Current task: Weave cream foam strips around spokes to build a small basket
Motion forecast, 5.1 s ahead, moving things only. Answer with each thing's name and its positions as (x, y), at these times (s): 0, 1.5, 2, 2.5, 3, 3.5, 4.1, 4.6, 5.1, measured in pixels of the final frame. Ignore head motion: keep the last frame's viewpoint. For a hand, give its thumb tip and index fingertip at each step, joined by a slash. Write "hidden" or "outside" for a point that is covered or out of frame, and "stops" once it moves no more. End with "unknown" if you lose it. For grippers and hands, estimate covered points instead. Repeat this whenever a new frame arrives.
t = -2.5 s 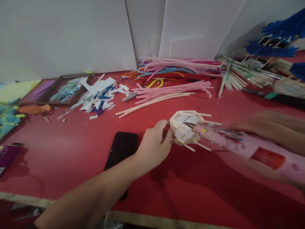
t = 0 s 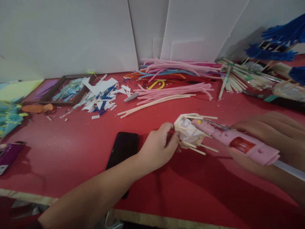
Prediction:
small cream foam basket with spokes: (190, 130) (183, 123) (183, 122) (188, 125) (191, 127) (191, 130) (193, 127) stops
pink hot glue gun: (236, 141) (259, 128) (256, 123) (253, 118) stops
left hand: (180, 133)/(178, 138) (174, 126)/(171, 131) (172, 124)/(171, 128) (178, 129)/(175, 134) (179, 134)/(174, 138) (181, 135)/(181, 132) (182, 135)/(183, 134) (181, 137)/(182, 136) (181, 139)/(180, 136)
right hand: (233, 138)/(231, 137) (245, 133)/(247, 132) unknown

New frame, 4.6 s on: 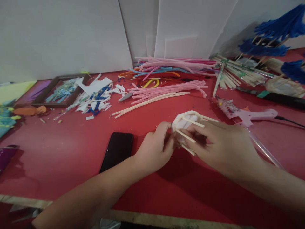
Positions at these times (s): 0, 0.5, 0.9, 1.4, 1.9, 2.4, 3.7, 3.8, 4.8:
left hand: (174, 136)/(176, 135) (174, 138)/(174, 135) (173, 137)/(175, 133) (176, 137)/(178, 140) (178, 139)/(180, 147) (177, 137)/(171, 148) (174, 136)/(175, 142) (172, 135)/(174, 140) (171, 133)/(171, 138)
right hand: (184, 129)/(191, 139) (185, 127)/(186, 137) (188, 133)/(183, 139) (188, 130)/(183, 137) (188, 132)/(184, 138) (187, 134)/(180, 132) (186, 136)/(173, 137) (187, 137)/(172, 136) (188, 142)/(171, 135)

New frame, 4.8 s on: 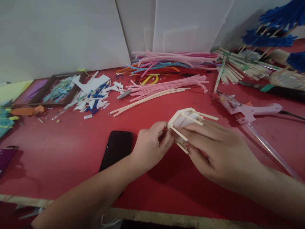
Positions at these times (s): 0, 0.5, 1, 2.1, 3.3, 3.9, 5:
small cream foam basket with spokes: (184, 123) (183, 122) (170, 111) (171, 109) (177, 112) (174, 110) (172, 111)
left hand: (170, 131)/(171, 136) (167, 129)/(169, 131) (158, 119)/(160, 121) (165, 116)/(165, 119) (166, 116)/(165, 121) (163, 116)/(162, 118) (168, 114)/(164, 116)

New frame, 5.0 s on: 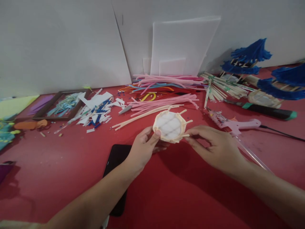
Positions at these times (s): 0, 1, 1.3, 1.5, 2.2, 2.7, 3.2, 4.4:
small cream foam basket with spokes: (170, 126) (171, 133) (176, 138) (174, 136) (146, 116) (129, 113) (130, 117) (121, 122)
yellow-handled scissors: (139, 102) (139, 102) (138, 101) (137, 103) (144, 53) (172, 125) (169, 131) (156, 114)
left hand: (167, 129)/(163, 130) (165, 133)/(165, 138) (171, 131)/(169, 141) (169, 129)/(167, 141) (144, 126)/(143, 125) (136, 122)/(131, 125) (136, 126)/(135, 126) (134, 126)/(133, 124)
right hand: (189, 135)/(185, 137) (165, 96)/(162, 97) (137, 98)/(140, 97) (135, 101)/(140, 100) (139, 59)/(147, 75) (165, 129)/(179, 132) (162, 135)/(174, 136) (157, 116)/(165, 115)

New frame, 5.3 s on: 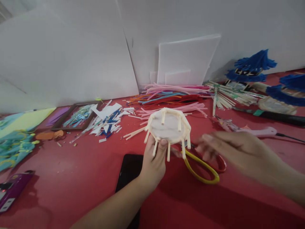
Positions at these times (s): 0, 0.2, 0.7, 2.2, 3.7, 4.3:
small cream foam basket with spokes: (169, 127) (172, 128) (178, 130) (189, 142) (190, 142) (182, 138)
left hand: (172, 136)/(168, 138) (175, 139)/(167, 135) (178, 139)/(176, 133) (180, 149)/(179, 154) (173, 151)/(182, 148) (176, 142)/(175, 144)

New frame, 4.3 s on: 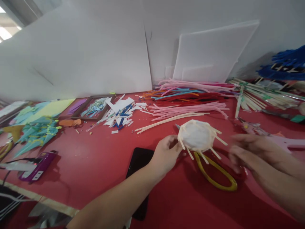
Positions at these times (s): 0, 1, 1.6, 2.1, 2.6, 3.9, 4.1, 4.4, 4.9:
small cream foam basket with spokes: (197, 136) (222, 137) (219, 138) (221, 140) (222, 140) (207, 146) (206, 145) (206, 147) (205, 153)
left hand: (190, 139)/(187, 142) (124, 110)/(123, 106) (138, 111)/(133, 113) (137, 105)/(135, 110) (118, 105)/(119, 98) (198, 141)/(191, 144) (189, 141)/(185, 138) (190, 143)/(185, 140) (188, 152)/(180, 152)
right hand: (231, 145)/(229, 145) (236, 145)/(234, 156) (238, 153)/(233, 158) (244, 157)/(239, 160) (238, 156)/(230, 156) (216, 167)/(217, 167) (218, 158)/(221, 171) (216, 163)/(219, 172) (214, 168)/(217, 173)

